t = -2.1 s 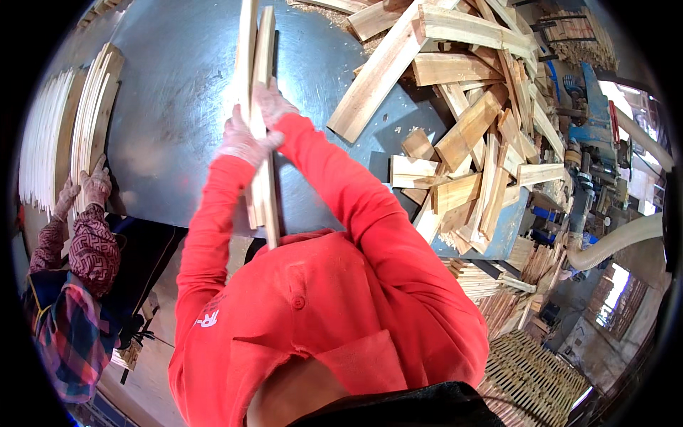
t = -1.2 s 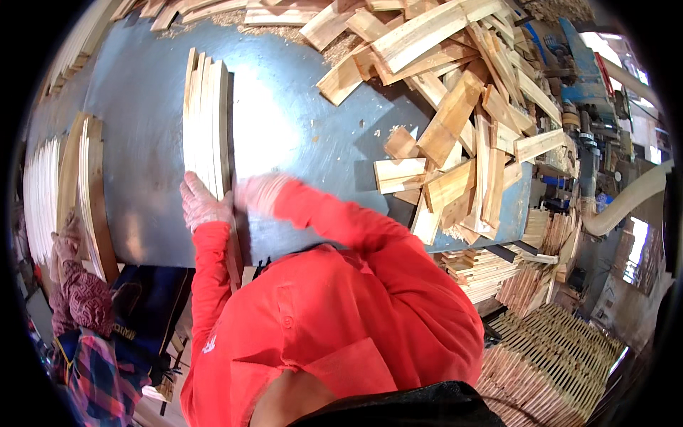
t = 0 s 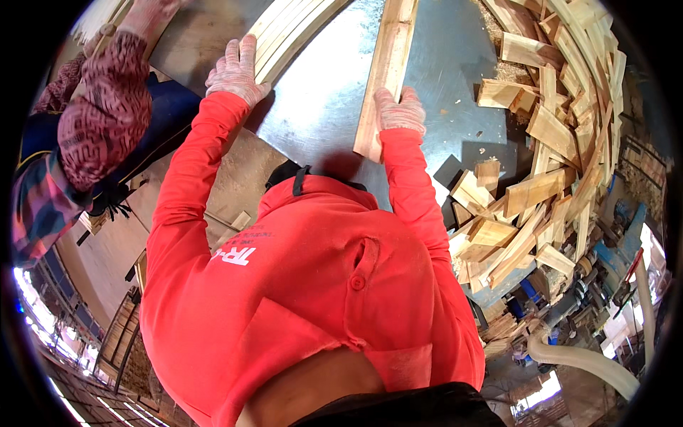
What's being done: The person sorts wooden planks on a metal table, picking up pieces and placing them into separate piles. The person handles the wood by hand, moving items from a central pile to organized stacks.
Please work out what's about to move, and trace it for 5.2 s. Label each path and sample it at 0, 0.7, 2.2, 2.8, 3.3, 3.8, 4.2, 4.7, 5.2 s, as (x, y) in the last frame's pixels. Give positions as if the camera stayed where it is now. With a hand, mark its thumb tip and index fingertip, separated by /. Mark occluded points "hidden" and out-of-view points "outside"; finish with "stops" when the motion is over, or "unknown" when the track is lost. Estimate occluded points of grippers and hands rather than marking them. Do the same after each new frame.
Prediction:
bunch of tan planks: (270, 26) (296, 22) stops
bunch of pale planks: (302, 34) (315, 45) stops
knotty tan plank: (388, 66) (503, 113) (455, 102) (352, 59) (500, 144) (541, 190) (399, 50) (300, 14) (176, 34)
long tan planks: hidden hidden hidden (568, 157) (541, 214) (536, 185) (400, 56) (307, 23) (191, 37)
orange-brown plank: hidden hidden hidden hidden hidden hidden hidden (531, 169) (473, 164)
left hand: (264, 83)/(250, 37) (360, 103)/(345, 86) (369, 88)/(349, 71) (297, 81)/(281, 59) (417, 122)/(404, 93) (443, 142)/(432, 122) (309, 84)/(296, 45) (245, 82)/(225, 52) (398, 193)/(402, 198)
right hand: (380, 90)/(397, 92) (550, 138)/(581, 150) (350, 160)/(365, 137) (539, 103)/(557, 149) (406, 199)/(454, 200) (390, 210)/(418, 181) (545, 133)/(577, 136) (475, 148)/(478, 131) (586, 168)/(574, 155)

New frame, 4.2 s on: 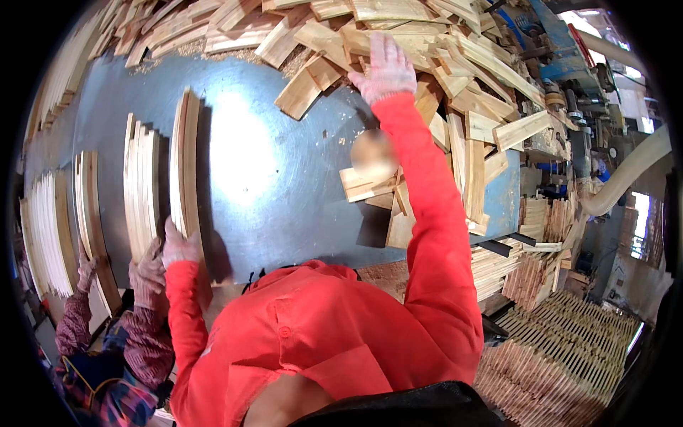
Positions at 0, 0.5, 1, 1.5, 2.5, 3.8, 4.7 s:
knotty tan plank: (186, 179) (146, 204) (99, 281) stops
long tan planks: (192, 179) (155, 204) (106, 277) stops
orange-brown plank: hidden (369, 106) (315, 167) (271, 68) (196, 218) (173, 228) (152, 227)
pair of pale planks: hidden hidden hidden hidden (221, 198) (221, 191) (221, 166)
left hand: (195, 231)/(168, 216) (170, 258)/(144, 251) (263, 262)/(295, 252) (253, 191)/(238, 148) (229, 221)/(236, 199) (191, 225)/(202, 213) (187, 255)/(174, 254)
right hand: (353, 73)/(374, 36) (310, 160)/(302, 145) (406, 46)/(397, 50) (371, 37)/(419, 61) (280, 188)/(256, 185) (275, 197)/(259, 188) (255, 207)/(269, 159)

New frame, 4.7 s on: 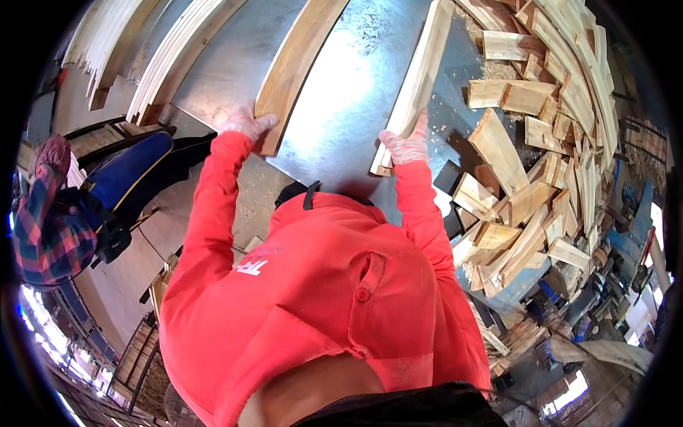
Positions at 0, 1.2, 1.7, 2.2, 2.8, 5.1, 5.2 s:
orange-brown plank: (298, 64) hidden (351, 55) stops
pair of pale planks: (416, 85) (319, 57) (234, 25) (255, 11) stops
pale plank with dark knot: (498, 153) (488, 143) (475, 148) (396, 153) (381, 116) (277, 28) (273, 26)
left hand: (275, 117)/(257, 105) (291, 91)/(274, 71) (202, 58)/(188, 50) (371, 153)/(389, 159) (337, 149)/(351, 121) (248, 97)/(233, 90) (236, 100)/(223, 92)
right hand: (382, 134)/(422, 111) (487, 168)/(525, 149) (482, 169)/(508, 144) (449, 153)/(481, 135) (519, 185)/(545, 193) (500, 232)/(526, 246) (506, 235)/(527, 252)

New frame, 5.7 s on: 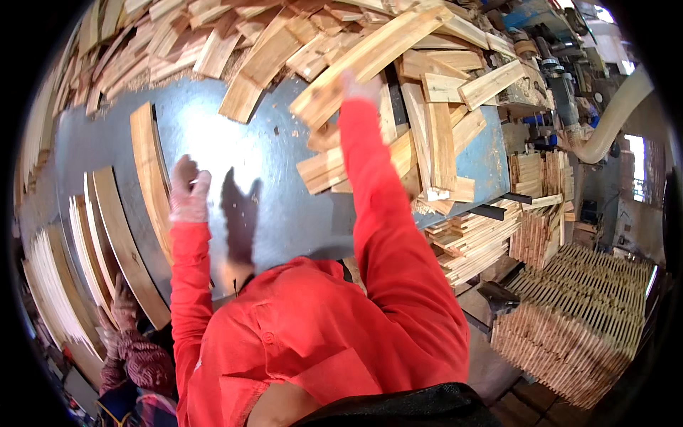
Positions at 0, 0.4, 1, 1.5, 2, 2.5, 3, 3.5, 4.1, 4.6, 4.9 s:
yellowish knotty plank: (368, 61) (259, 140) (223, 166) (213, 158) (213, 158) (213, 158) (213, 158) hidden hidden hidden hidden
whitish plank: hidden (396, 23) (239, 65) (221, 174) (239, 192) (230, 202) (230, 205) (227, 194) (218, 209) (205, 210) (212, 183)
pale pinkish plank: hidden hidden (365, 65) (325, 144) (235, 200) (235, 201) (236, 206) (231, 189) (222, 204) (208, 207) (217, 179)
bunch of cream planks: (374, 159) (374, 159) (374, 159) (374, 159) (374, 159) (368, 155) (275, 175) (245, 169) (224, 193) (200, 203) (223, 175)
left hand: (205, 172)/(189, 158) (263, 168)/(255, 157) (230, 187)/(225, 181) (237, 182)/(229, 173) (218, 182)/(216, 180) (227, 192)/(222, 186) (225, 194)/(224, 186) (222, 176)/(224, 174) (232, 170)/(181, 166) (180, 204)/(200, 184) (221, 198)/(213, 204)
right hand: (347, 76)/(372, 76) (350, 68)/(377, 35) (296, 75)/(296, 35) (299, 136)/(350, 103) (263, 141)/(278, 115) (351, 153)/(390, 124) (303, 251)/(317, 180) (263, 191)/(258, 168) (230, 229)/(237, 186) (251, 217)/(235, 213) (242, 245)/(246, 198)

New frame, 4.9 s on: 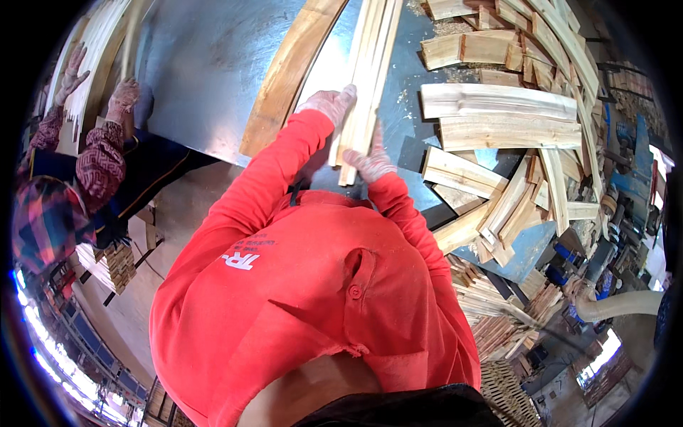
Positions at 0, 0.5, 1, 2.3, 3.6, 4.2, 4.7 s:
whitish plank: (360, 80) (324, 70) (178, 41) (248, 8) hidden hidden hidden
pale pinkish plank: (365, 81) (327, 71) (180, 41) (252, 11) hidden hidden hidden
bunch of cream planks: (372, 83) (332, 60) (182, 30) (261, 11) hidden hidden hidden
long whitish plank: (496, 101) (496, 101) (487, 74) (425, 37) hidden hidden hidden
pair of light knotty planks: hidden hidden hidden (469, 107) (409, 59) (274, 57) (325, 87)
long cream plank: hidden hidden hidden hidden outside (481, 60) (470, 98)
left hand: (355, 99)/(332, 95) (309, 75)/(287, 45) (163, 48)/(148, 39) (343, 67)/(358, 30) (306, 126)/(306, 114) (249, 126)/(238, 117) (313, 117)/(309, 109)
right hand: (343, 151)/(372, 117) (477, 106)/(515, 142) (438, 87)/(487, 94) (461, 194)/(482, 172) (466, 11)/(495, 1) (450, 138)/(487, 112) (453, 129)/(485, 114)

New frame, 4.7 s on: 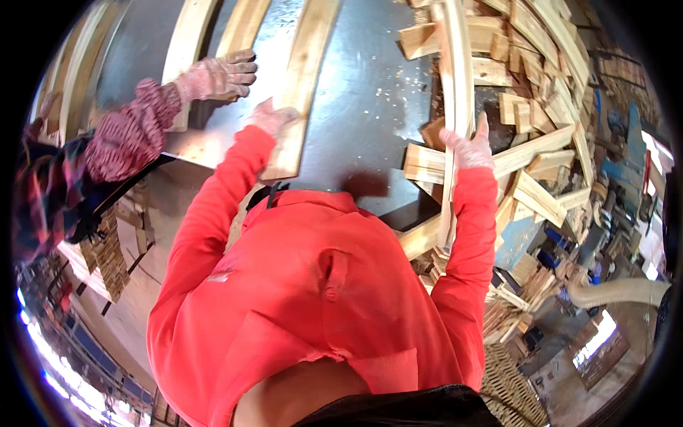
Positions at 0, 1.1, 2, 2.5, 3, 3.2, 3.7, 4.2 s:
pair of light knotty planks: (303, 85) (355, 102) (179, 19) stops
long cream plank: (457, 101) (392, 117) (225, 38) (225, 38) (225, 38) (225, 38) (225, 38) hidden
red-streaked plank: hidden (463, 158) (409, 151) (388, 166) (342, 24) (230, 51) (211, 70) (211, 70)
wide cream plank: hidden hidden (459, 120) (408, 84) (489, 98) (496, 80) (524, 119) (432, 122)
smooth pale plank: hidden (524, 143) (524, 143) (524, 143) (524, 143) (524, 143) (524, 143) (476, 133)
left hand: (294, 113)/(290, 104) (356, 96)/(334, 80) (358, 140)/(358, 89) (352, 148)/(388, 122) (265, 81)/(274, 53) (207, 89)/(201, 77) (253, 82)/(235, 58) (427, 123)/(425, 118)
right hand: (439, 126)/(474, 109) (357, 134)/(367, 106) (455, 248)/(420, 211) (479, 249)/(427, 206) (468, 186)/(468, 142) (456, 154)/(495, 139) (468, 148)/(492, 160) (413, 212)/(419, 183)

